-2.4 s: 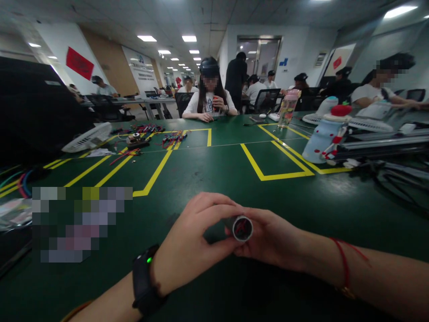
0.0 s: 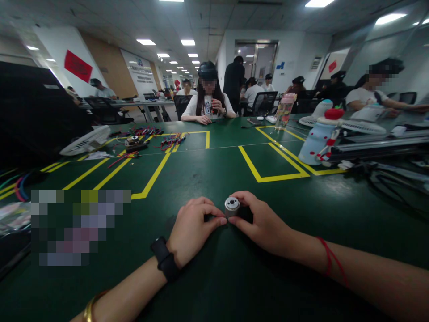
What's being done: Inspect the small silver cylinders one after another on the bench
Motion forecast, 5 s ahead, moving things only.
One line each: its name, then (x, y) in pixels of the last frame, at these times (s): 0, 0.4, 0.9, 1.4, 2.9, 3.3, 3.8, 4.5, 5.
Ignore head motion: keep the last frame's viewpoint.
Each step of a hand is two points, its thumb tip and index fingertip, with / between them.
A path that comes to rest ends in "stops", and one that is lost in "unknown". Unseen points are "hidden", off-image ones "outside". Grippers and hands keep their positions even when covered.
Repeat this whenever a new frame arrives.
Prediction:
small silver cylinder: (232, 208) (235, 208) (351, 186) (351, 185) (351, 185) (351, 185) (350, 184) (256, 201) (222, 201)
left hand: (226, 219)/(226, 220) (222, 215)/(224, 208) (159, 211)/(162, 206) (158, 212)/(160, 209) (156, 214)/(159, 211) (156, 215)/(159, 211) (157, 215)/(160, 212) (206, 231)/(209, 203) (225, 211)/(217, 201)
right hand: (234, 220)/(230, 201) (238, 217)/(233, 194) (343, 183)/(355, 170) (227, 222)/(224, 215) (361, 177)/(363, 174) (357, 179)/(359, 173) (344, 186)/(358, 174) (264, 200)/(258, 190) (246, 203)/(234, 204)

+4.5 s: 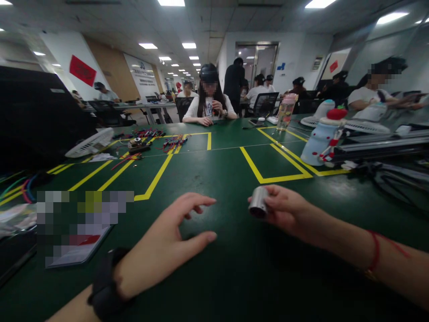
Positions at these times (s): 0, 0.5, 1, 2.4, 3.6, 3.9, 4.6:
small silver cylinder: (259, 202) (225, 202) (229, 210) (324, 179) (347, 180) stops
left hand: (209, 232)/(211, 204) (228, 212)/(219, 202) (235, 223)/(234, 213) (156, 207)/(162, 203) (163, 212)/(166, 206) stops
right hand: (267, 201)/(261, 190) (249, 204)/(237, 205) (238, 215)/(228, 204) (318, 182)/(323, 167) (238, 225)/(232, 213) (272, 170)/(274, 169) (359, 171)/(359, 170)

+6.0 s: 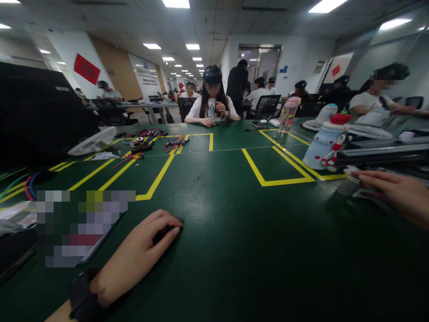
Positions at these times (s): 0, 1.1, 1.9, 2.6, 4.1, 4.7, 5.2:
small silver cylinder: (349, 186) (349, 186) (245, 221) (231, 212) (239, 214) (313, 179) (357, 186)
left hand: (179, 230)/(183, 227) (179, 233)/(185, 225) (234, 237)/(241, 207) (232, 225)/(230, 213) (225, 210)/(226, 210) (182, 204)/(186, 197) (166, 211)/(168, 207)

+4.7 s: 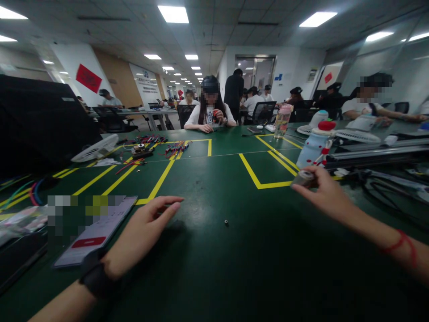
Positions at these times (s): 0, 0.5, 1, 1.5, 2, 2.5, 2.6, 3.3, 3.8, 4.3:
small silver cylinder: (302, 181) (345, 187) (345, 187) (345, 187) (345, 187) (345, 187) (344, 187) (278, 190) (235, 232) (224, 221)
left hand: (182, 206)/(186, 200) (167, 213)/(168, 210) (168, 219)/(171, 216) (169, 221)/(173, 217) (169, 222)/(173, 219) (168, 222)/(172, 219) (168, 222)/(172, 219) (198, 229)/(203, 215) (236, 244)/(237, 220) (232, 226)/(230, 214)
right hand: (295, 187)/(301, 173) (319, 188)/(335, 168) (248, 198)/(249, 198) (349, 178)/(358, 175) (346, 176)/(353, 177) (344, 178)/(351, 176) (340, 183)/(350, 174) (281, 200)/(280, 181) (239, 215)/(233, 223) (237, 225)/(224, 209)

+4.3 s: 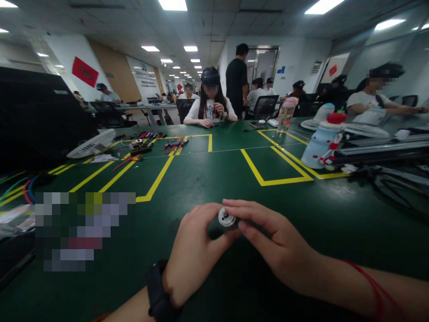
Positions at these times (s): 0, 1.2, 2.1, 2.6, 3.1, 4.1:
small silver cylinder: (227, 221) (236, 217) (366, 182) stops
left hand: (236, 226)/(233, 213) (228, 223)/(231, 221) (160, 220)/(164, 213) (163, 221)/(167, 216) (164, 222)/(168, 216) (163, 224)/(167, 218)
right hand: (242, 226)/(228, 208) (236, 230)/(234, 210) (355, 181)/(369, 174) (230, 230)/(224, 215) (366, 160)/(369, 160) unknown

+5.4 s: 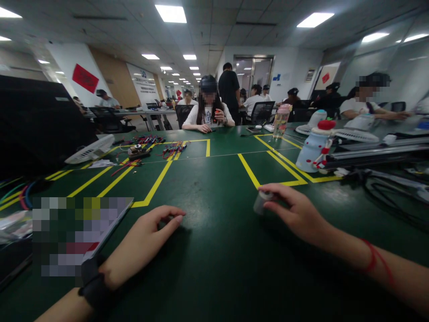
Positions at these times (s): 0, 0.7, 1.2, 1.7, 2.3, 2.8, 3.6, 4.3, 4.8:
small silver cylinder: (262, 202) (228, 221) (235, 218) (316, 183) (361, 187) stops
left hand: (183, 217)/(187, 215) (226, 213)/(232, 216) (225, 226)/(227, 225) (163, 214)/(169, 212) (160, 218)/(165, 218) (160, 221)/(166, 220) stops
right hand: (270, 201)/(263, 188) (230, 235)/(225, 214) (237, 231)/(233, 211) (310, 185)/(318, 174) (289, 200)/(287, 187) (259, 201)/(258, 199) (371, 178)/(378, 178) (369, 180)/(375, 180) (371, 180)/(373, 176)

